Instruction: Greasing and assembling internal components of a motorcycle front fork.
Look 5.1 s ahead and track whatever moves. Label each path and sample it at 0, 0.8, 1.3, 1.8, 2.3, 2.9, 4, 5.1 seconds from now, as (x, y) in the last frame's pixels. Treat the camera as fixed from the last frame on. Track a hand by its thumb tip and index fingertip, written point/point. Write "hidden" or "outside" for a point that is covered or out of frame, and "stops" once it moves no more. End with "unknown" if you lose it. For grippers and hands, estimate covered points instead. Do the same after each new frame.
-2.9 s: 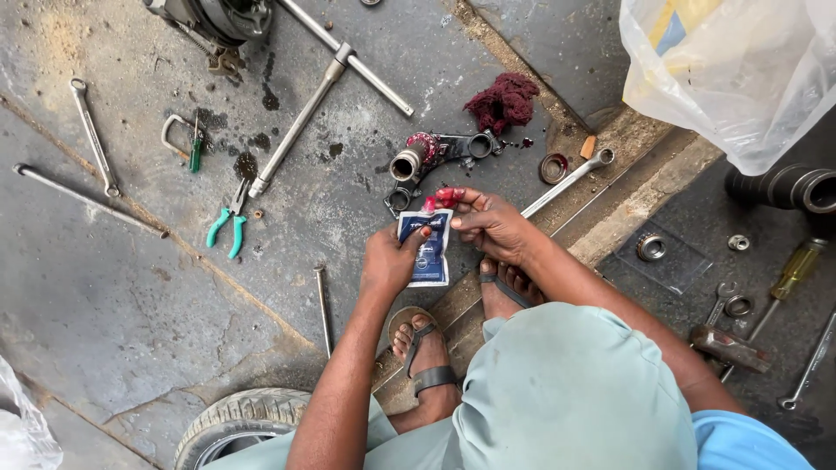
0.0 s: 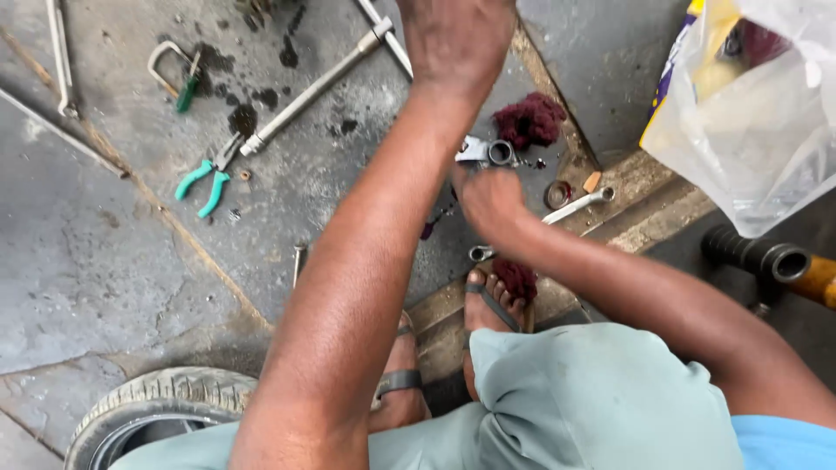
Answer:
blue and white grease pouch with pink spout: hidden outside (569, 69) (547, 44) (510, 106) (500, 111) (499, 97) (498, 93)
black fork yoke with steel steering stem: hidden (457, 156) (493, 158) (484, 150) (477, 173) (496, 158) (485, 150) (491, 143)
right hand: (477, 193)/(467, 162) (626, 87)/(623, 71) (488, 186)/(491, 129) (515, 190)/(537, 143) (474, 211)/(479, 157) (483, 203)/(451, 164) (425, 230)/(453, 156) (437, 202)/(446, 134)

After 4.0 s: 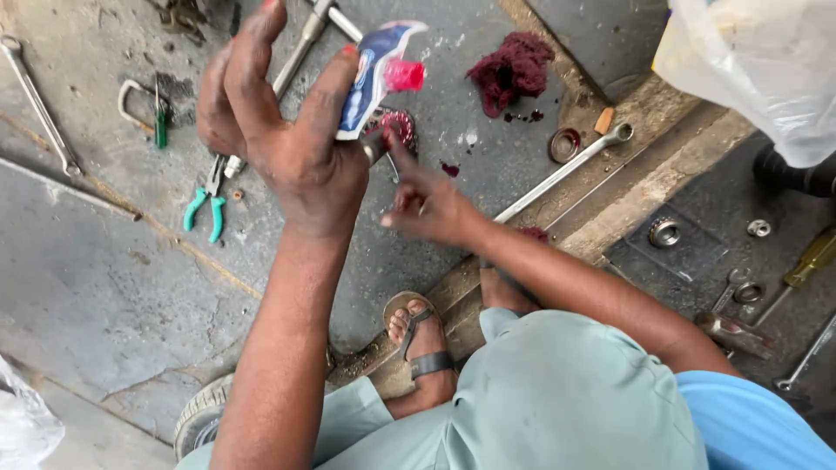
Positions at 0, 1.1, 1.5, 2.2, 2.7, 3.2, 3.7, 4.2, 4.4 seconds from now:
blue and white grease pouch with pink spout: (371, 76) (366, 73) (356, 74) (350, 81) (363, 77) (367, 74) (368, 82) (361, 75) (373, 72)
black fork yoke with steel steering stem: (389, 137) (394, 127) (395, 132) (391, 132) (392, 131) (401, 129) stops
left hand: (363, 80)/(358, 58) (366, 78)/(352, 59) (361, 78)/(341, 54) (347, 72)/(348, 47) (353, 67)/(351, 48) (361, 71)/(354, 53) (394, 92)/(355, 58) (364, 72)/(354, 50) (373, 73)/(361, 58)
right hand: (390, 218)/(403, 129) (396, 185)/(388, 105) (407, 200)/(416, 136) (393, 190)/(409, 113) (394, 200)/(399, 119) (413, 185)/(402, 120) (426, 150)/(401, 96) (414, 181)/(397, 116) (434, 170)/(387, 118)

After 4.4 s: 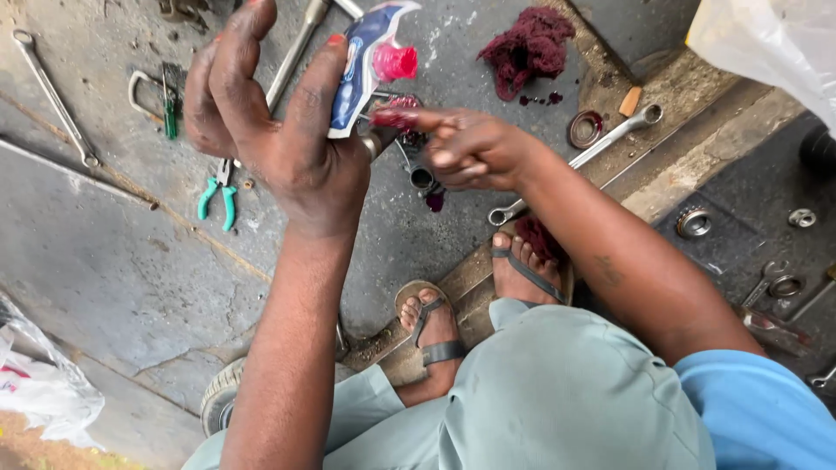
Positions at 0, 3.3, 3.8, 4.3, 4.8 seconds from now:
blue and white grease pouch with pink spout: (361, 68) hidden hidden hidden (317, 42)
black fork yoke with steel steering stem: (397, 128) hidden hidden hidden (371, 114)
right hand: (435, 166)/(387, 109) (377, 216)/(414, 107) (395, 220)/(394, 131) (433, 179)/(400, 122) (408, 142)/(381, 72)

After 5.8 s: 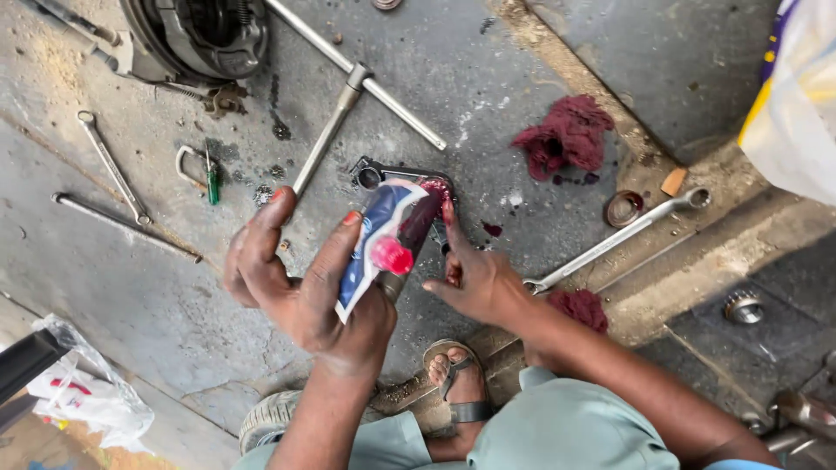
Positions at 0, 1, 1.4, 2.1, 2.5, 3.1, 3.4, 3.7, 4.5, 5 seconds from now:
blue and white grease pouch with pink spout: (376, 245) (366, 181) (392, 246) (418, 311) (423, 320) (366, 305) (360, 304) (359, 304) (353, 306) (348, 305)
black fork yoke with steel steering stem: (426, 202) (415, 230) (426, 210) stops
left hand: (395, 231)/(354, 220) (350, 179)/(350, 172) (323, 225)/(316, 213) (418, 303)/(418, 292) (422, 308)/(422, 293) (365, 292)/(364, 287) (357, 291)/(353, 286) (356, 288)/(352, 284) (348, 295)/(346, 290) (347, 293)/(341, 291)
right hand: (431, 288)/(459, 203) (545, 263)/(564, 201) (496, 228)/(443, 211) (459, 312)/(442, 242) (455, 328)/(429, 259) (437, 254)/(456, 163) (445, 243)/(464, 182) (423, 271)/(451, 173) (450, 271)/(453, 199) (456, 251)/(474, 165)

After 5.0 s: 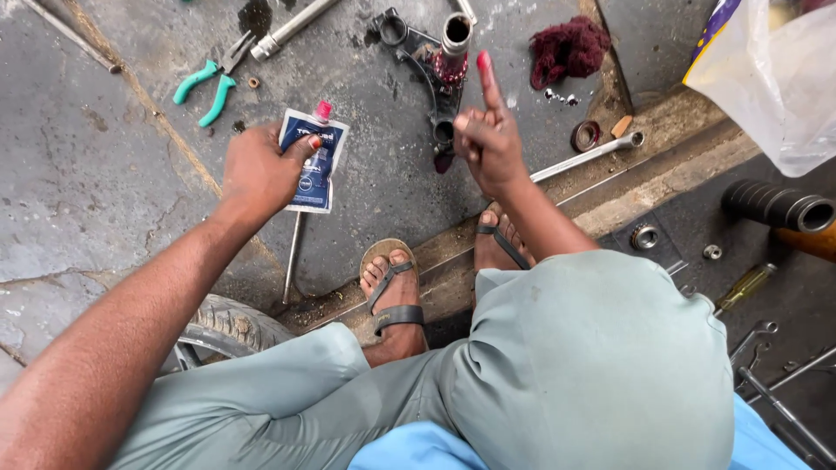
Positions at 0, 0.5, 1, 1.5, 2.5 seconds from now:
blue and white grease pouch with pink spout: (311, 163) (309, 165) (304, 167) (299, 164) (287, 170)
black fork yoke with steel steering stem: (443, 70) (443, 70) (443, 70) (443, 70) (437, 93)
left hand: (319, 144)/(306, 149) (315, 145)/(300, 148) (309, 142)/(296, 141) (305, 141)/(296, 141) (292, 144)/(277, 141)
right hand: (450, 128)/(482, 61) (445, 144)/(481, 82) (417, 179)/(446, 100) (410, 216)/(400, 158) (460, 65)/outside

